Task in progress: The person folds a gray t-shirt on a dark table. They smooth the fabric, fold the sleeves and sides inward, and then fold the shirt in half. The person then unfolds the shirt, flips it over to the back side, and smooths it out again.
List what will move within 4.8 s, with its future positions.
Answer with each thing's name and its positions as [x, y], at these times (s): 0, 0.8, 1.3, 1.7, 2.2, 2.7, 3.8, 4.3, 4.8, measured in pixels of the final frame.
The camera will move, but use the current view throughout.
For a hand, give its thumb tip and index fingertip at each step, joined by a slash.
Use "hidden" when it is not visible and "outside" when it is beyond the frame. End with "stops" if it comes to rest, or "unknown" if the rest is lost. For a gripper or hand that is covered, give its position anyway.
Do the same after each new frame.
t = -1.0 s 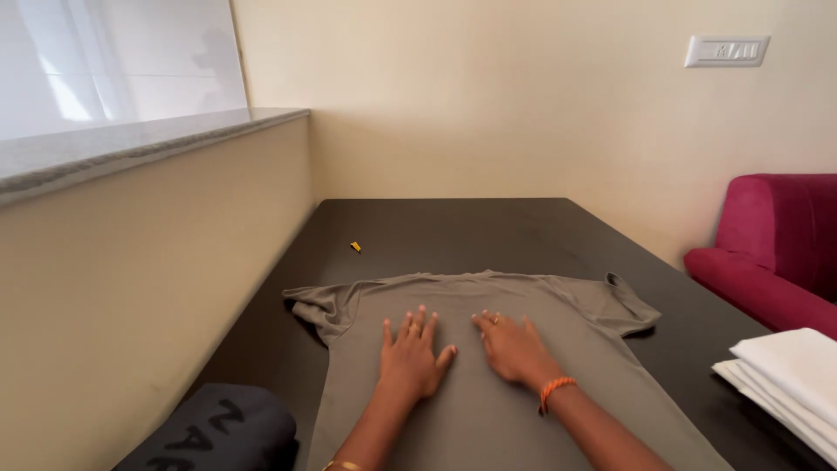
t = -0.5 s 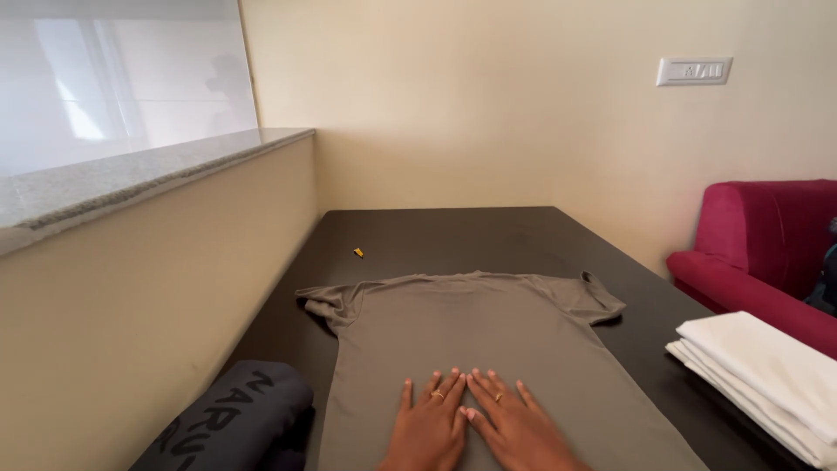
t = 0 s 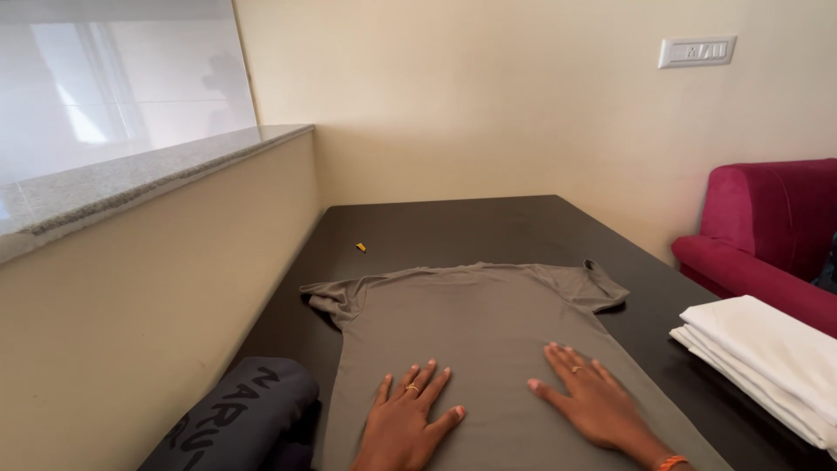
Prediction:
gray t-shirt: [484, 366] [500, 377] [509, 375] [502, 371] [502, 371] [498, 380] [493, 395] [490, 389] [491, 387]
left hand: [459, 411]/[442, 373] [450, 395]/[454, 364] [458, 394]/[468, 377] [457, 413]/[457, 374] [460, 412]/[454, 368] [458, 413]/[450, 367] [516, 374]/[491, 330] [490, 417]/[466, 372] outside/[382, 468]
right hand: [535, 388]/[550, 348] [469, 433]/[470, 374] unknown

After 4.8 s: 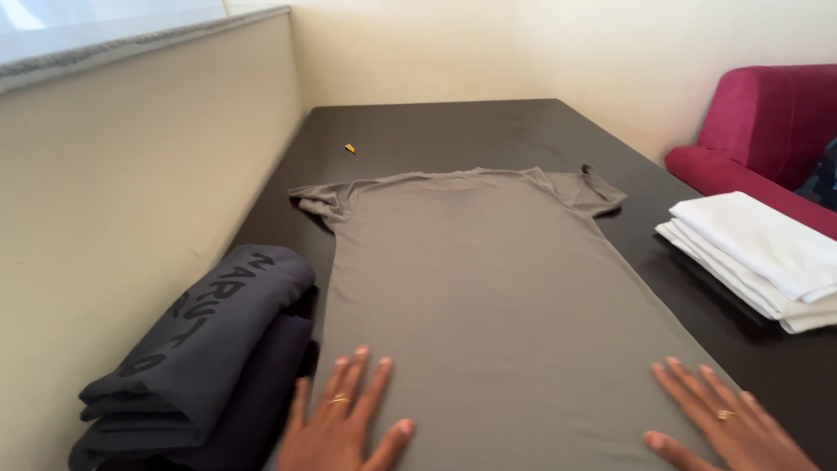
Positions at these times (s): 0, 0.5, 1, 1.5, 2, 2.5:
left hand: [403, 422]/[379, 357] [523, 393]/[490, 340] [480, 427]/[436, 363] [388, 468]/[342, 409] [424, 334]/[417, 287] [452, 284]/[433, 255]
right hand: [646, 436]/[659, 370] [524, 404]/[506, 343] [559, 418]/[557, 343] outside/[670, 410] [561, 349]/[554, 306] [473, 287]/[482, 258]

